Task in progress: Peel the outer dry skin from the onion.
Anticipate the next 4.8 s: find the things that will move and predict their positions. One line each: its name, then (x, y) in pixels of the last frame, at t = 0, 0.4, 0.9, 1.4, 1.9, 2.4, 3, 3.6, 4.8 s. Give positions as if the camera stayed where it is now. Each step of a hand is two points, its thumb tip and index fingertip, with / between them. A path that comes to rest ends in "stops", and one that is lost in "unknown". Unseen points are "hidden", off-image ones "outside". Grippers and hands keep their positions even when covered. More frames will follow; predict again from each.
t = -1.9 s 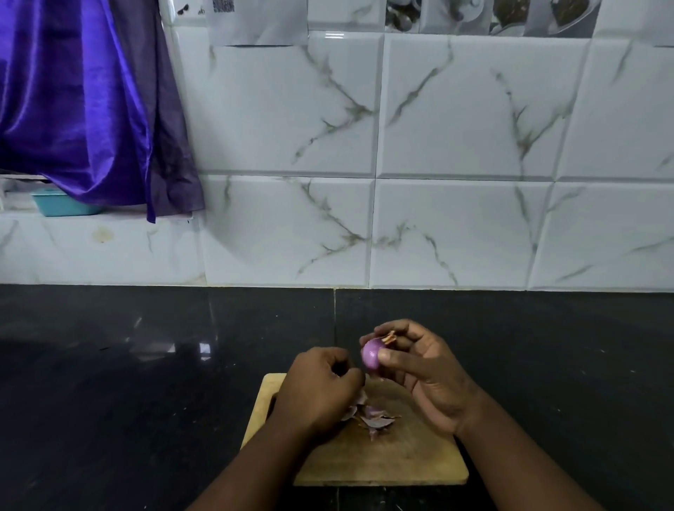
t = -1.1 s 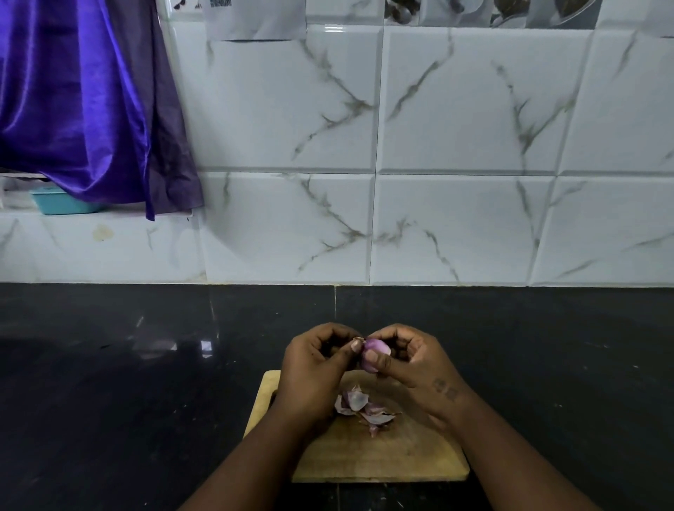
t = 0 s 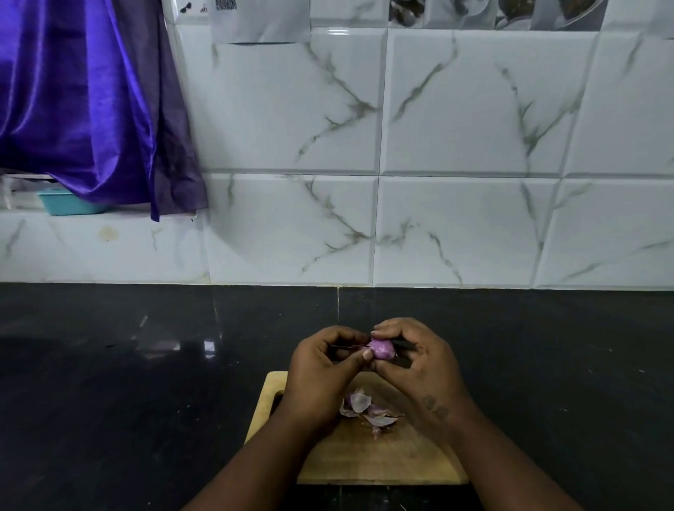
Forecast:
small purple onion: (381, 349) (375, 348) (378, 349) (377, 341) (375, 348) (379, 358) (380, 360) (372, 354) (391, 330)
left hand: (368, 353)/(370, 339) (353, 346)/(365, 338) (355, 347)/(363, 335) (346, 343)/(360, 343) (349, 353)/(355, 355) (358, 358)/(364, 357) (358, 360)/(368, 355) (349, 356)/(358, 362) (351, 349)/(360, 356)
right hand: (370, 363)/(374, 339) (368, 356)/(372, 333) (371, 362)/(374, 332) (373, 360)/(378, 326) (371, 368)/(374, 335) (374, 378)/(373, 339) (373, 381)/(370, 346) (364, 373)/(363, 342) (387, 345)/(385, 318)

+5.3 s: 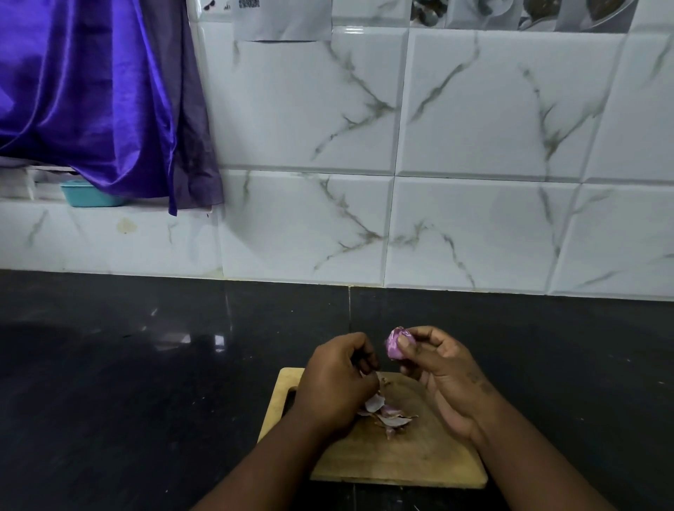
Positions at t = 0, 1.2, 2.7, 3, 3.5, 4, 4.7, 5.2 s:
small purple onion: (400, 343) (388, 352) (393, 353) (390, 353) (392, 347) (390, 351) (398, 347) (397, 348)
left hand: (371, 376)/(375, 370) (371, 346)/(378, 345) (375, 346)/(388, 331) (368, 346)/(377, 337) (378, 346)/(379, 343) (365, 349)/(370, 354) (380, 377)/(383, 381) (380, 381)/(391, 382)
right hand: (400, 344)/(398, 334) (388, 354)/(383, 336) (396, 369)/(389, 337) (394, 367)/(388, 337) (395, 358)/(390, 334) (388, 359)/(384, 338) (392, 353)/(392, 339) (390, 353)/(392, 342)

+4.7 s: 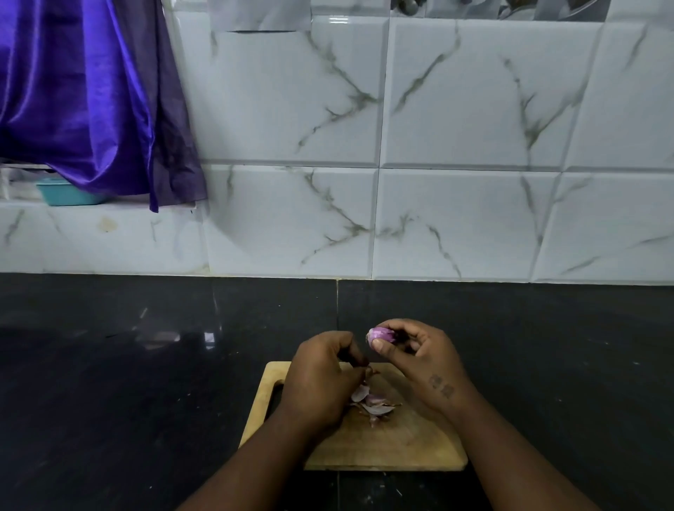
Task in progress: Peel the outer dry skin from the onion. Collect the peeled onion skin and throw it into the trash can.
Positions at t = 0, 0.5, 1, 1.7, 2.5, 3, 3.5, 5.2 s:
small purple onion: (381, 337) (381, 339) (381, 345) (365, 345) (365, 363) (315, 353) outside (321, 473)
pile of dry onion skins: (370, 401) (370, 401) (370, 401) (360, 401) (350, 387) (270, 382) outside hidden
left hand: (364, 367)/(367, 371) (364, 372)/(375, 371) (281, 308)/(328, 339) (319, 321)/(361, 339) (307, 346)/(345, 346) (202, 353)/(248, 326) unknown
right hand: (376, 343)/(375, 330) (374, 343)/(375, 333) (385, 325)/(376, 346) (379, 328)/(358, 344) (376, 355)/(342, 372) (335, 346)/(297, 335) outside (336, 451)/(317, 475)

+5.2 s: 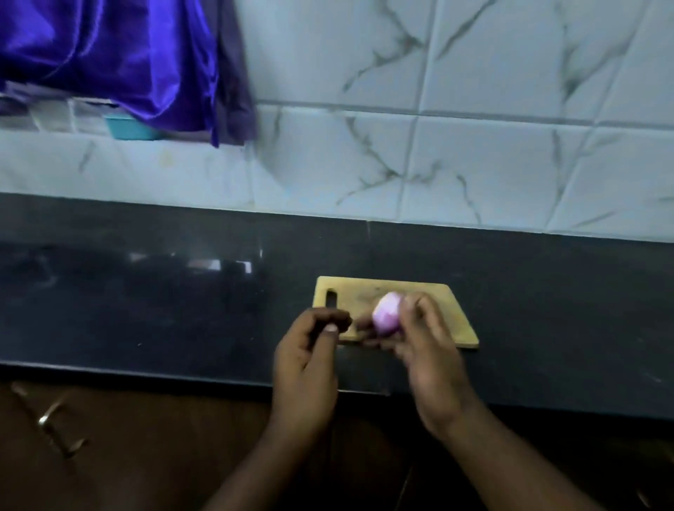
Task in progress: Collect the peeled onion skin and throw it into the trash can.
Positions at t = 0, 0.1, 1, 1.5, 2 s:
small purple onion: (388, 313) (427, 271) (399, 286) (114, 440) outside
right hand: (400, 298)/(383, 317) (440, 256)/(420, 268) (412, 271)/(395, 284) (141, 420)/(92, 443) outside

